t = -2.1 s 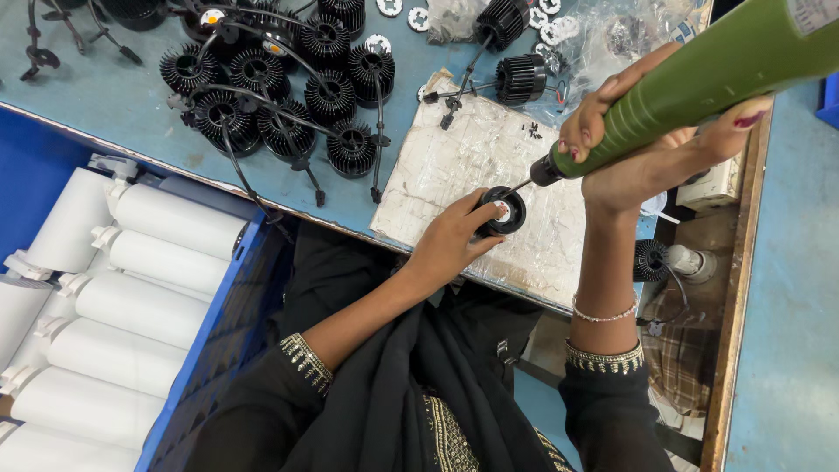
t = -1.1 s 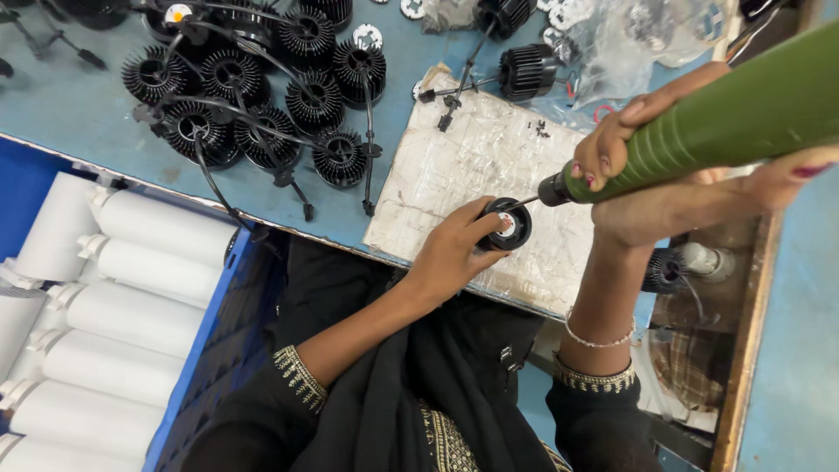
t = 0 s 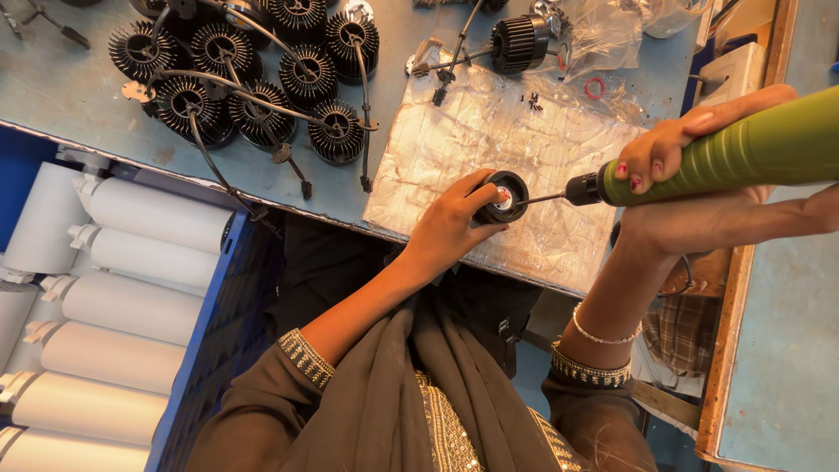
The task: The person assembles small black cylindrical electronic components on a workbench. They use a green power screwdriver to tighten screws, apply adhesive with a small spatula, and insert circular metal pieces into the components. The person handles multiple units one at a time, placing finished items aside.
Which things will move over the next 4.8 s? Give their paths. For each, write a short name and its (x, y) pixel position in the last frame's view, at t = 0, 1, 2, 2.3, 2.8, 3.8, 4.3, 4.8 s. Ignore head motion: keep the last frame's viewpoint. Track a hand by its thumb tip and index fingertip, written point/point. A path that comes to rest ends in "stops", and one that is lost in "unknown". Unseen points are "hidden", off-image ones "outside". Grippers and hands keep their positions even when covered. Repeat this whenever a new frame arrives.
green power screwdriver: (714, 157) (695, 155) (657, 150) (711, 154) (766, 219) (704, 191) (682, 190) (646, 202)
black cylindrical finned LED housing: (501, 198) (499, 195) (493, 182) (495, 194) (499, 222) (499, 208) (498, 201) (491, 190)
left hand: (502, 229)/(496, 197) (503, 227)/(496, 194) (495, 221)/(488, 189) (500, 231)/(497, 185) (504, 257)/(506, 187) (494, 244)/(505, 207) (494, 240)/(503, 202) (488, 232)/(500, 196)
right hand: outside/(696, 154) outside/(691, 149) (680, 128)/(698, 120) (699, 124)/(713, 122) outside/(825, 173) (731, 167)/(744, 129) (722, 183)/(711, 176) (728, 191)/(684, 223)

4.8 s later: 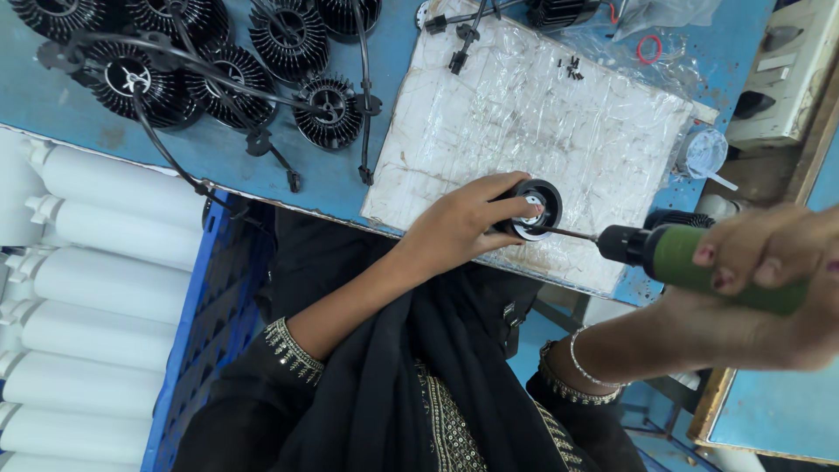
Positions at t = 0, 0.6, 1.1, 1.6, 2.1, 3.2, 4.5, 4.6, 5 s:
green power screwdriver: (734, 265) (733, 288) (813, 261) outside stops
black cylindrical finned LED housing: (530, 210) (533, 204) (526, 223) (498, 211) outside outside stops
left hand: (517, 245)/(536, 208) (518, 236)/(534, 198) (517, 262)/(541, 202) (483, 209)/(518, 194) outside (308, 272)/(318, 279) (427, 228)/(429, 221) (431, 227)/(433, 220) (439, 230)/(441, 219)
right hand: outside/(771, 285) outside/(790, 298) outside (690, 259)/(749, 258) (567, 204)/(590, 182) (556, 198)/(556, 192) (584, 193)/(582, 193) (583, 196)/(581, 196) (587, 200)/(586, 200)

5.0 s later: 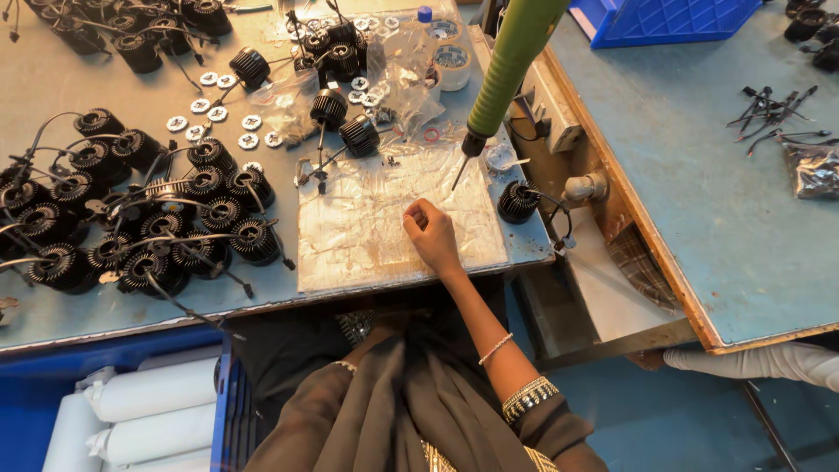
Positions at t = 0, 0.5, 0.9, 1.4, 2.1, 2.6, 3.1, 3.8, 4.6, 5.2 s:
black cylindrical finned LED housing: (359, 52) (359, 52) (359, 52) (359, 52) (359, 52) (360, 56) (365, 15) (409, 271) (399, 276) (397, 279)
left hand: (403, 329)/(403, 323) (406, 325)/(406, 317) (412, 317)/(412, 307) (414, 321)/(415, 310) (335, 73)/(334, 81) (368, 60)/(384, 39) outside/(358, 15) (376, 269)/(406, 301) (384, 283)/(396, 248) (407, 270)/(390, 247)
right hand: (404, 214)/(405, 215) (404, 215)/(405, 217) (397, 231)/(398, 232) (400, 225)/(400, 226) (389, 221)/(391, 221) (392, 221)/(394, 221) (390, 218)/(392, 219) (395, 298)/(404, 255) (428, 300)/(424, 307) (439, 301)/(438, 326)

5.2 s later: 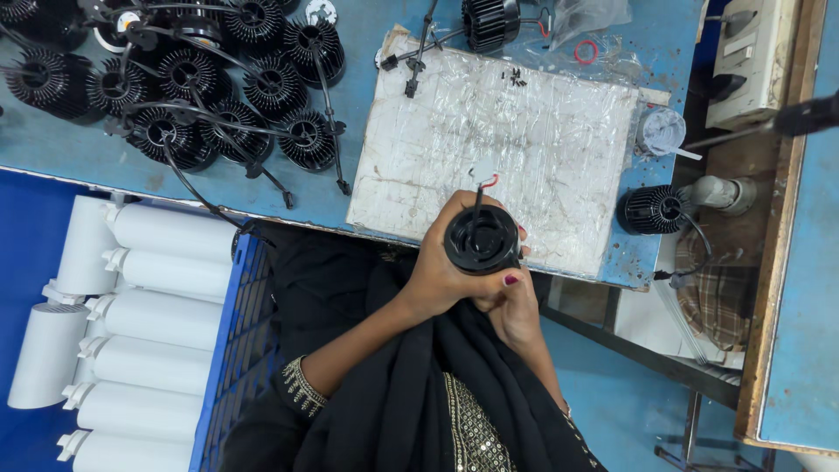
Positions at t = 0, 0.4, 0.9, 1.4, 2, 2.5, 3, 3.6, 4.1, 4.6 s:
black cylindrical finned LED housing: (481, 240) (483, 236) (497, 250) (474, 251) (506, 251) (497, 240) (483, 231) (489, 248) (491, 257) (500, 268)
left hand: (516, 279)/(499, 218) (519, 280)/(496, 210) (531, 289)/(509, 222) (505, 285)/(499, 229) (525, 279)/(514, 219) (511, 271)/(500, 207) (508, 274)/(494, 204) (517, 291)/(493, 214) (515, 298)/(491, 219) (517, 312)/(490, 227)
right hand: (513, 270)/(497, 293) (500, 281)/(491, 303) (471, 293)/(473, 267) (489, 297)/(486, 288) (521, 274)/(523, 251) (513, 237)/(512, 231) (493, 275)/(491, 273) (503, 284)/(502, 290) (501, 293)/(499, 296) (509, 293)/(504, 280)

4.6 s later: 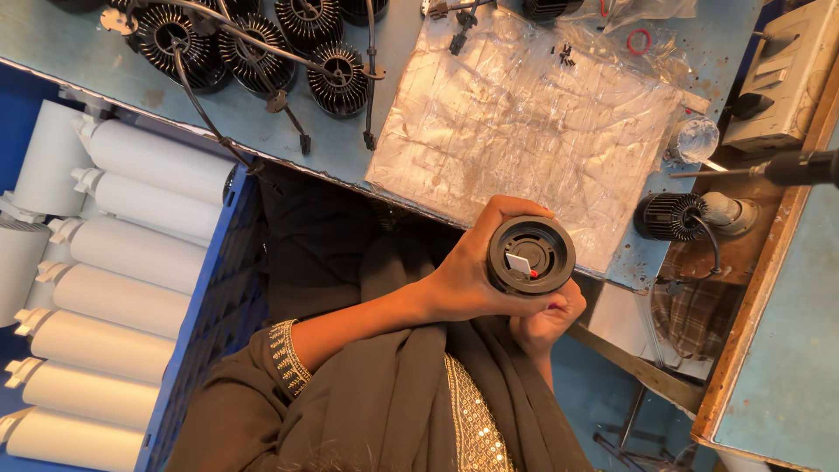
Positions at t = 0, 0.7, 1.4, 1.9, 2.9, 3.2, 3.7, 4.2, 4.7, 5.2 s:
black cylindrical finned LED housing: (530, 257) (517, 240) (521, 245) (510, 277) (516, 266) (524, 262) (524, 266) (525, 271) (527, 279) (526, 284)
left hand: (551, 308)/(541, 215) (538, 287)/(525, 204) (539, 294)/(528, 208) (532, 321)/(529, 234) (516, 260)/(544, 234) (515, 255)/(545, 229) (516, 259)/(547, 235) (517, 266)/(549, 241) (523, 268)/(555, 244) (522, 272)/(556, 246)
right hand: (528, 281)/(524, 267) (519, 282)/(517, 281) (523, 274)/(519, 281) (511, 295)/(524, 260) (517, 273)/(529, 280) (515, 270)/(526, 273) (521, 276)/(540, 286) (528, 284)/(541, 290) (531, 280)/(524, 285) (535, 286)/(537, 297)

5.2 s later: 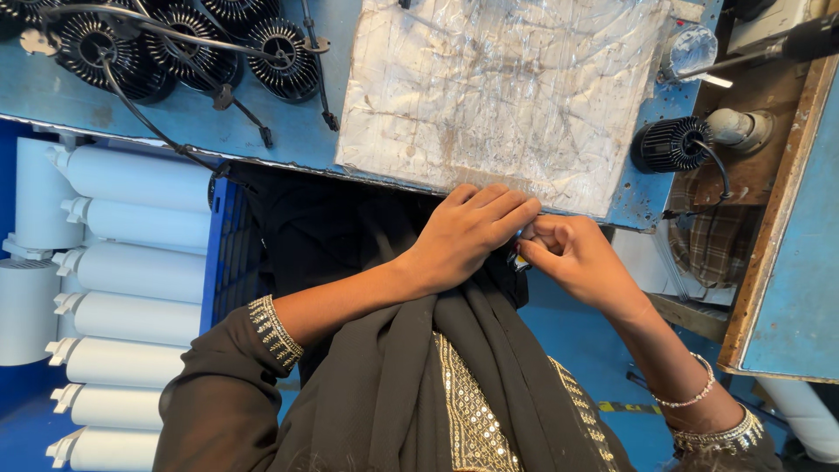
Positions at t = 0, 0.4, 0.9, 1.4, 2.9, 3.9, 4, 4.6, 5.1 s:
black cylindrical finned LED housing: (510, 246) (508, 250) (506, 238) (503, 249) (537, 200) (517, 156) (515, 156) (514, 151) (519, 164)
left hand: (503, 236)/(533, 203) (500, 241)/(533, 210) (501, 252)/(529, 204) (489, 246)/(525, 208) (541, 239)/(553, 160) (510, 155)/(510, 148) (510, 153)/(508, 147) (514, 151)/(508, 141) (516, 171)/(521, 154)
right hand: (520, 247)/(524, 257) (521, 256)/(532, 270) (520, 249)/(524, 267) (512, 254)/(517, 254) (580, 233)/(572, 206) (536, 153)/(544, 133) (532, 162)/(543, 136) (537, 157)/(543, 143) (540, 167)/(549, 151)

